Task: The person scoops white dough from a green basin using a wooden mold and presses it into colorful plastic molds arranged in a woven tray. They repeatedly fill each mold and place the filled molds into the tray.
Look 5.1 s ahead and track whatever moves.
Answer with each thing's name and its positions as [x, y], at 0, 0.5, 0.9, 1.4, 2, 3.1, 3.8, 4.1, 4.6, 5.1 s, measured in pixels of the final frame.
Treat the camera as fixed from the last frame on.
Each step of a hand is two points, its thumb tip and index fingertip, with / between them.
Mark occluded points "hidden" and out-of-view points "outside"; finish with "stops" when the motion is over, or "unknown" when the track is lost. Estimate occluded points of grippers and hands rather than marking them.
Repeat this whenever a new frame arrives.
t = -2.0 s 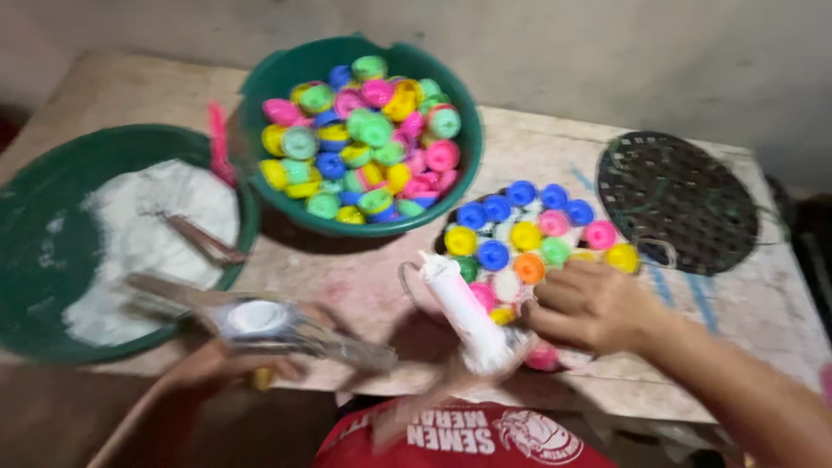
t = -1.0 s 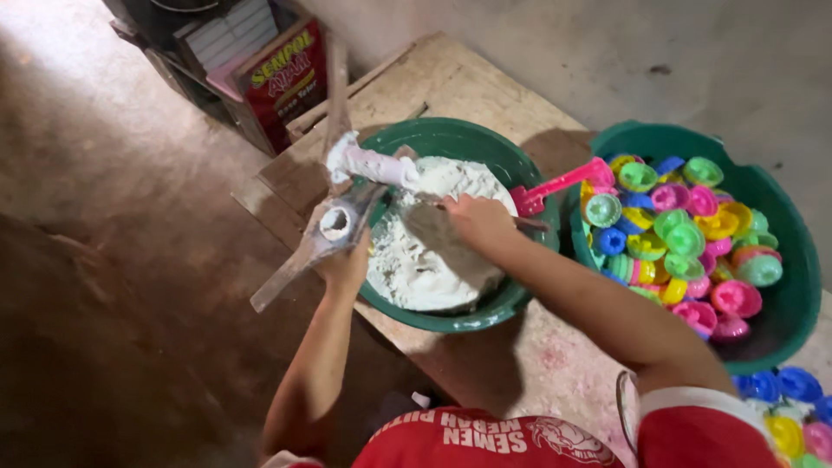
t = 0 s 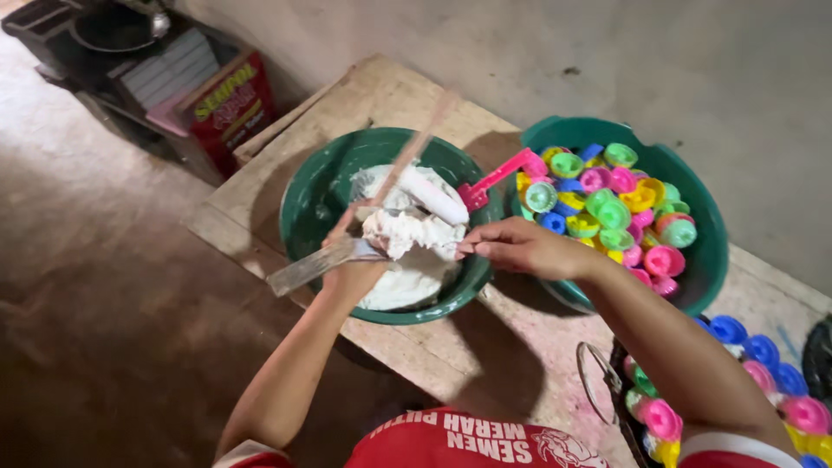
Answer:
wooden dough press base with brass barrel: [358, 247] [405, 258] [390, 232] [393, 226] [401, 250] [388, 225] [445, 262] [578, 353] outside outside
wooden press handle with white plunger: [406, 175] [466, 213] [422, 164] [423, 162] [461, 201] [397, 148] [540, 219] [779, 365] outside outside
spatula with brown handle: [462, 246] [523, 264] [469, 263] [466, 261] [538, 269] [457, 240] [441, 229] [435, 225] stops
left hand: [394, 238]/[375, 207] [435, 255]/[432, 232] [418, 219]/[396, 186] [411, 217]/[398, 183] [429, 258]/[423, 232] [400, 231]/[386, 193] [448, 300]/[478, 277] [604, 385]/[614, 343] outside outside
right hand: [477, 251]/[460, 258] [500, 281]/[491, 272] [470, 277]/[463, 247] [484, 281]/[477, 257] [521, 285]/[518, 273] [463, 256]/[458, 237] [562, 229]/[549, 168] [801, 381]/outside outside outside

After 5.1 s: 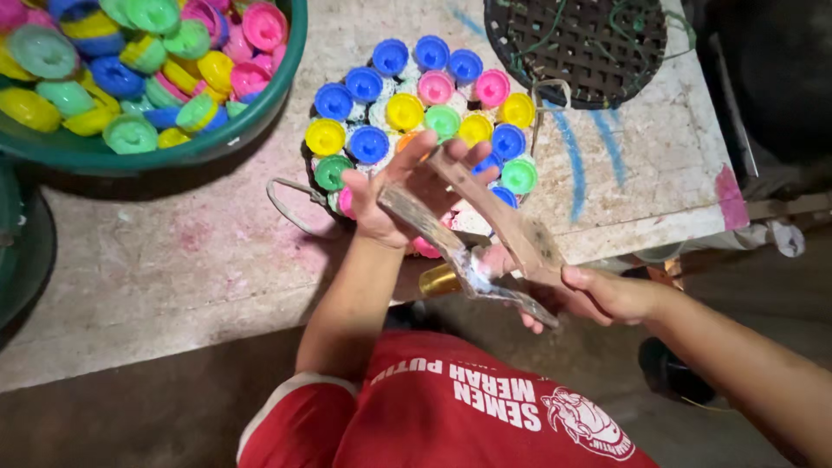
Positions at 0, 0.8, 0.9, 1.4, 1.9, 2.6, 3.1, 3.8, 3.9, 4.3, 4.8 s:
wooden dough press base with brass barrel: [468, 270] [450, 223] [450, 219] [459, 219] [462, 218] [472, 205] [483, 177] [421, 227] [418, 222] [408, 221] [413, 216]
wooden press handle with white plunger: [526, 244] [493, 223] [491, 220] [501, 217] [499, 211] [510, 198] [521, 173] [440, 199] [439, 196] [426, 198] [431, 192]
left hand: [349, 174]/[433, 125] [380, 145]/[401, 151] [379, 136]/[398, 145] [393, 132]/[412, 140] [398, 125]/[415, 131] [430, 173]/[449, 178] [427, 241]/[423, 212] [309, 131]/[347, 146] [313, 130]/[350, 146] [298, 122]/[335, 144] [306, 107]/[341, 134]
right hand: [567, 267]/[514, 299] [531, 253]/[527, 278] [524, 253]/[518, 270] [531, 245]/[531, 272] [528, 241]/[531, 276] [539, 228]/[533, 256] [549, 207]/[541, 242] [475, 207]/[483, 245] [474, 205]/[487, 238] [461, 210]/[474, 247] [465, 204]/[476, 236]

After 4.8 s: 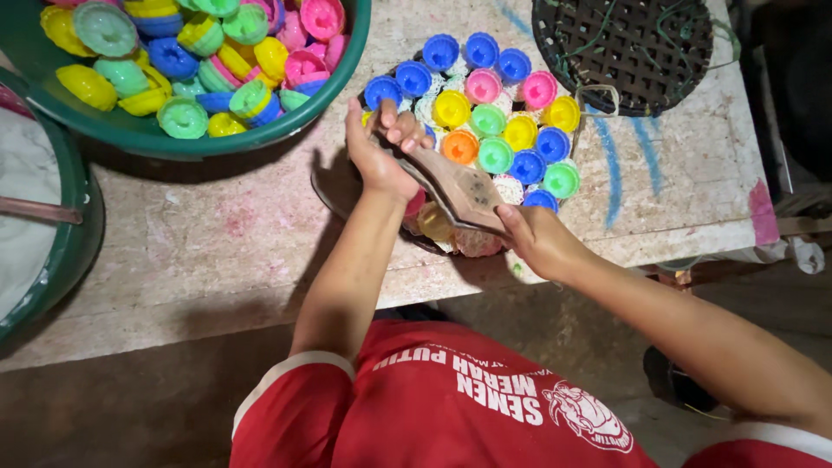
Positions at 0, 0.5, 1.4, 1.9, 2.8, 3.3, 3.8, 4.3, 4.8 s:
wooden dough press base with brass barrel: [449, 214] [467, 207] [498, 161] [458, 345] outside outside outside outside outside
wooden press handle with white plunger: [469, 192] [485, 183] [528, 155] [519, 367] outside outside outside outside outside
spatula with brown handle: [29, 209] [29, 209] [29, 209] [29, 209] [29, 209] [29, 209] outside outside outside
left hand: [350, 99]/[384, 128] [368, 92]/[398, 120] [432, 236]/[436, 208] [580, 383]/[576, 377] outside outside outside outside outside
right hand: [503, 206]/[509, 239] [516, 194]/[523, 222] [565, 184]/[546, 222] [571, 374]/[590, 305] outside/[370, 456] outside outside outside outside

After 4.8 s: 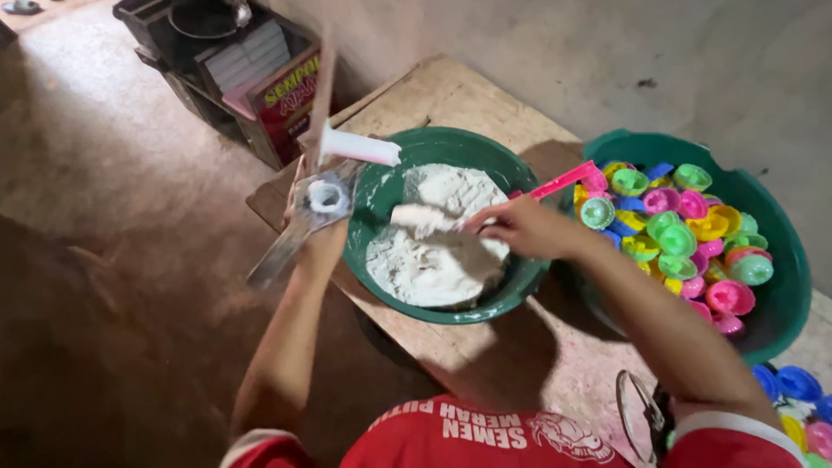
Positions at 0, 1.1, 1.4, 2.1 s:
wooden dough press base with brass barrel: [322, 203] [420, 254] [390, 242] [401, 245]
wooden press handle with white plunger: [331, 140] [475, 205] [436, 179] [447, 180]
spatula with brown handle: [474, 225] [516, 256] [567, 230] [588, 235]
left hand: [350, 197]/[329, 167] [444, 266]/[447, 207] [424, 236]/[417, 196] [426, 247]/[411, 188]
right hand: [483, 236]/[468, 229] [477, 272]/[472, 257] [555, 250]/[538, 236] [542, 259]/[532, 248]

